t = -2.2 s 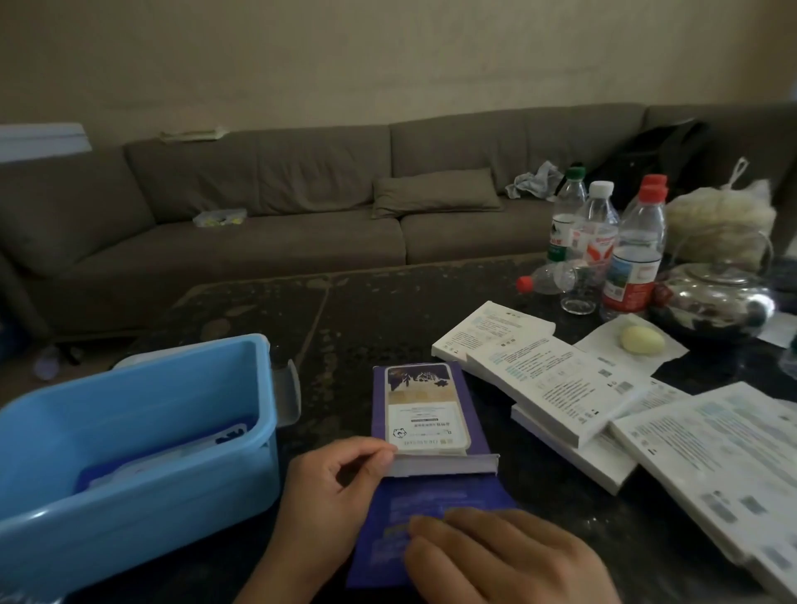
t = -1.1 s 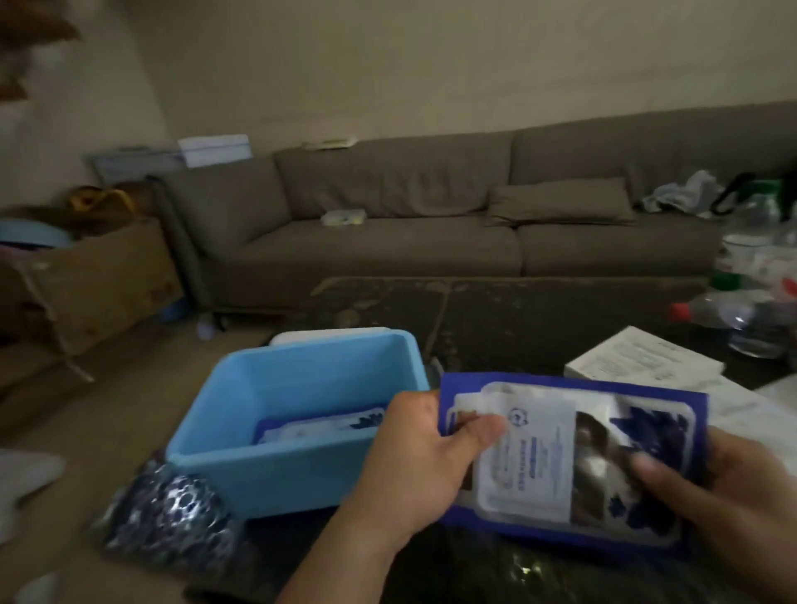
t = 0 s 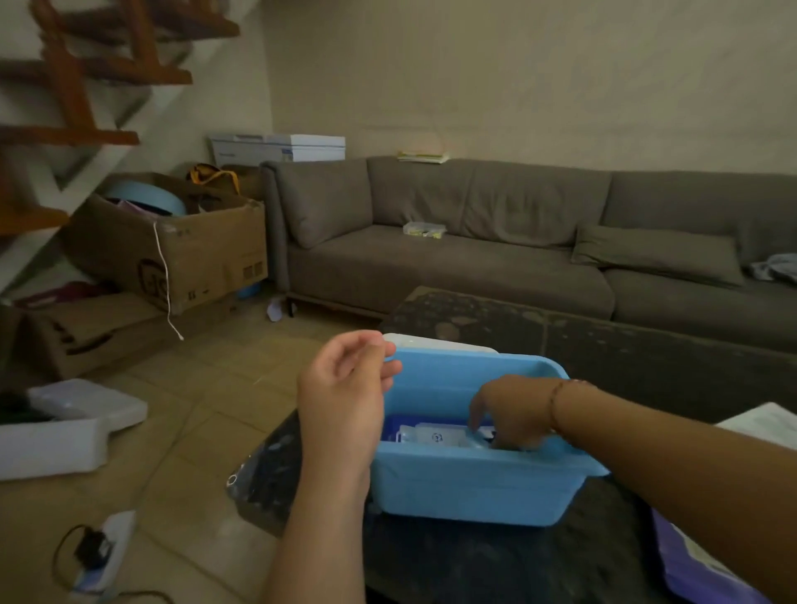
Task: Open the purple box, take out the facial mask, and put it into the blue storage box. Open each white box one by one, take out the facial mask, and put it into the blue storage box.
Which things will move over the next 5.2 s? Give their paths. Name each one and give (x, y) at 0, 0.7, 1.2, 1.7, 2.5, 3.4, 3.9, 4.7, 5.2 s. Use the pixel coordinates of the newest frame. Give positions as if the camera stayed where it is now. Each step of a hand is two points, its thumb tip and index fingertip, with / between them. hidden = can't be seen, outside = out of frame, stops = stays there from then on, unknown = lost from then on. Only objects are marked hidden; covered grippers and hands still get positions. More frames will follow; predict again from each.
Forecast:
purple mask box: (700, 563) (700, 563) (700, 563) (700, 563) outside outside outside outside outside
purple facial mask sachet: (436, 435) (436, 436) (466, 439) stops
left hand: (373, 334)/(381, 330) (384, 340)/(396, 340) (425, 341)/(432, 340) (683, 576)/(743, 549) (782, 458)/outside outside outside outside (736, 534)/(782, 529)
right hand: (489, 446)/(471, 430) (468, 447)/(488, 439) (501, 407)/(508, 407) outside outside outside outside outside (794, 513)/(775, 475)

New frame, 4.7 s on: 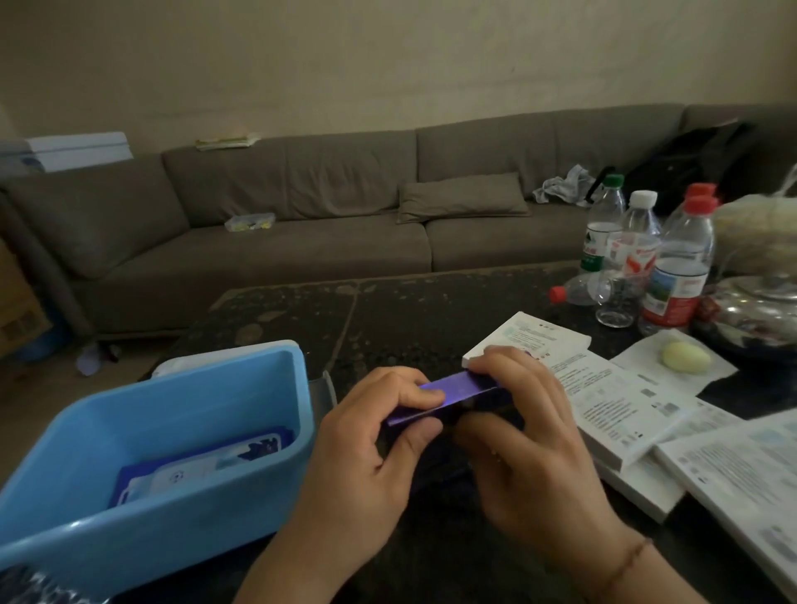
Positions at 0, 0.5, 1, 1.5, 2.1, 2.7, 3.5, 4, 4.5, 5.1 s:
purple mask box: (446, 423) (444, 416) (379, 390) stops
white mask box: (604, 401) (604, 401) (600, 398) (569, 371) (476, 502) (476, 518) (482, 517) (480, 509) (498, 532) (484, 551)
left hand: (434, 416)/(444, 403) (422, 464)/(435, 452) (427, 455)/(444, 438) (463, 452)/(458, 426) (450, 441)/(471, 427) (466, 466)/(459, 417) (466, 457)/(454, 403) (471, 449)/(458, 412) (505, 465)/(488, 423) (497, 453)/(483, 420)
right hand: (468, 424)/(461, 422) (452, 429)/(441, 399) (512, 407)/(533, 347) (543, 405)/(539, 346) (486, 436)/(479, 416) (466, 428)/(458, 414) (466, 442)/(469, 418) (495, 397)/(484, 410) (484, 381)/(489, 405) (539, 508)/(518, 449)

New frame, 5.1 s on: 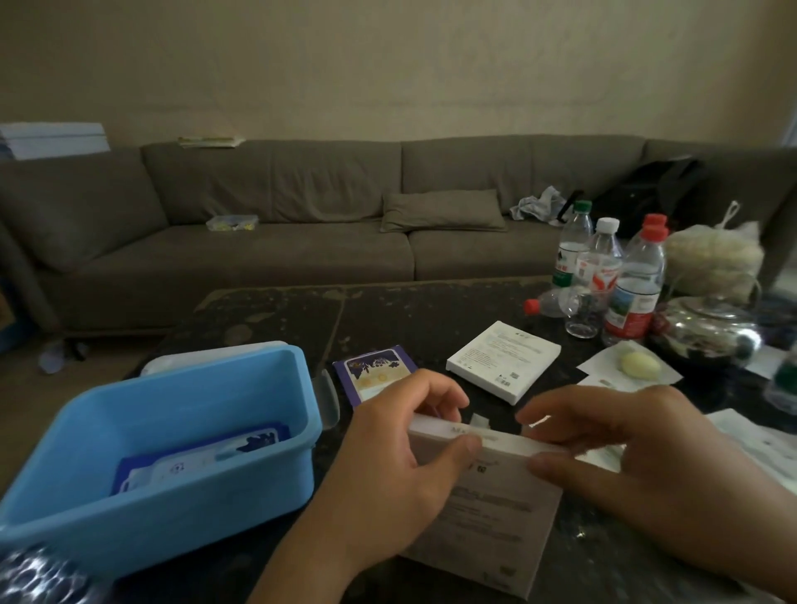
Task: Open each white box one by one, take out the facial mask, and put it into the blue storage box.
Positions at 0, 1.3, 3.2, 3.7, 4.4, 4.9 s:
white mask box: (483, 504) (468, 492) (488, 472) (491, 471) (505, 466) (505, 466)
white facial mask sachet: hidden hidden hidden (391, 514) (308, 520) (180, 405)
left hand: (490, 434)/(479, 407) (401, 388)/(432, 401) (447, 502)/(462, 513) (367, 563)/(408, 509) outside/(273, 492) (75, 440)/(127, 410)
right hand: (525, 474)/(510, 426) (521, 445)/(524, 461) (435, 563)/(419, 499) (439, 575)/(434, 535) outside/(349, 467) (211, 436)/(225, 406)

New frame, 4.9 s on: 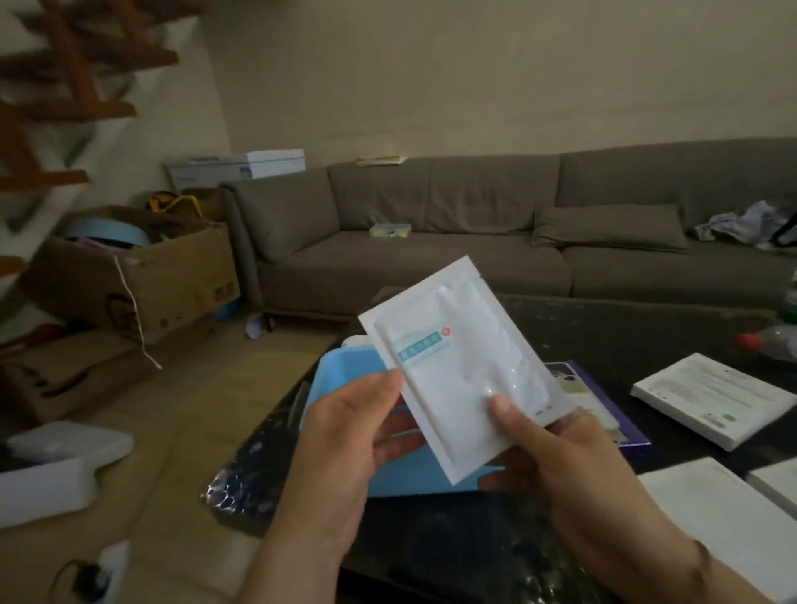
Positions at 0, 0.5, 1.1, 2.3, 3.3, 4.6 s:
white facial mask sachet: (463, 367) (426, 398) (414, 424) (450, 346) (401, 423) (385, 422)
left hand: (409, 376)/(414, 365) (347, 361)/(361, 363) (328, 363)/(344, 365) (327, 356)/(336, 354) (311, 352)/(310, 339) (622, 554)/(640, 527)
right hand: (493, 396)/(489, 377) (461, 425)/(448, 424) (475, 433)/(440, 450) (504, 357)/(485, 347) (434, 416)/(415, 401) (672, 560)/(677, 585)

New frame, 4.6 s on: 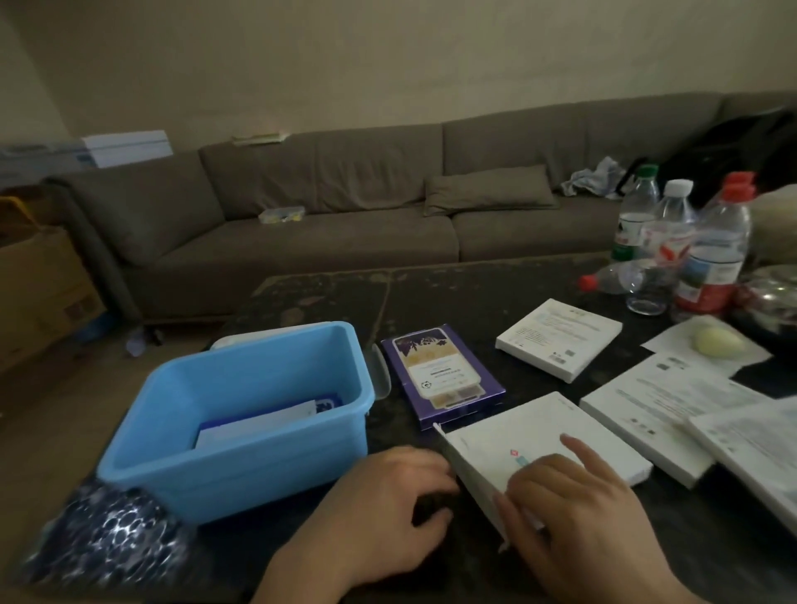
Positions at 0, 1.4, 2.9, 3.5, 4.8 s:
white mask box: (542, 451) (533, 435) (524, 483) stops
white facial mask sachet: hidden hidden (434, 443) (321, 357) (253, 413)
left hand: (459, 509)/(478, 477) (515, 483)/(537, 449) (353, 380)/(373, 403) (237, 360)/(246, 356) (76, 365)/(69, 357)
right hand: (494, 506)/(505, 525) (544, 442)/(526, 454) (476, 467)/(469, 452) (372, 334)/(360, 307) (272, 413)/(283, 400)

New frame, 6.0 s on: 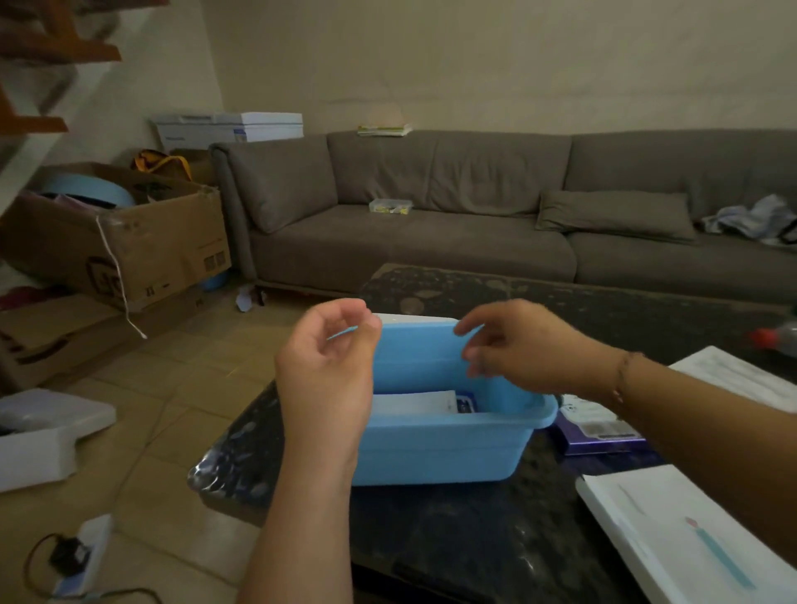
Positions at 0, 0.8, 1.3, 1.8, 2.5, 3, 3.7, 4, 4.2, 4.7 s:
white mask box: (691, 538) (691, 538) (691, 538) (721, 521) (745, 493) (796, 514) (679, 540) stops
white facial mask sachet: hidden hidden hidden hidden hidden (710, 513) (664, 495) (544, 417) (476, 380) (416, 375)
left hand: (371, 311)/(370, 301) (748, 481)/outside (768, 528)/(785, 518) (659, 581)/(674, 579) (757, 564)/outside (747, 557)/(749, 555) (566, 375)/(566, 390) (472, 346)/(468, 347) (392, 320)/(395, 326) (243, 333)/(252, 325)
right hand: (467, 352)/(450, 336) outside outside outside/(677, 581) (774, 516)/outside outside (689, 501)/(685, 521) (604, 415)/(581, 413) (532, 367)/(507, 371) (434, 361)/(433, 357)

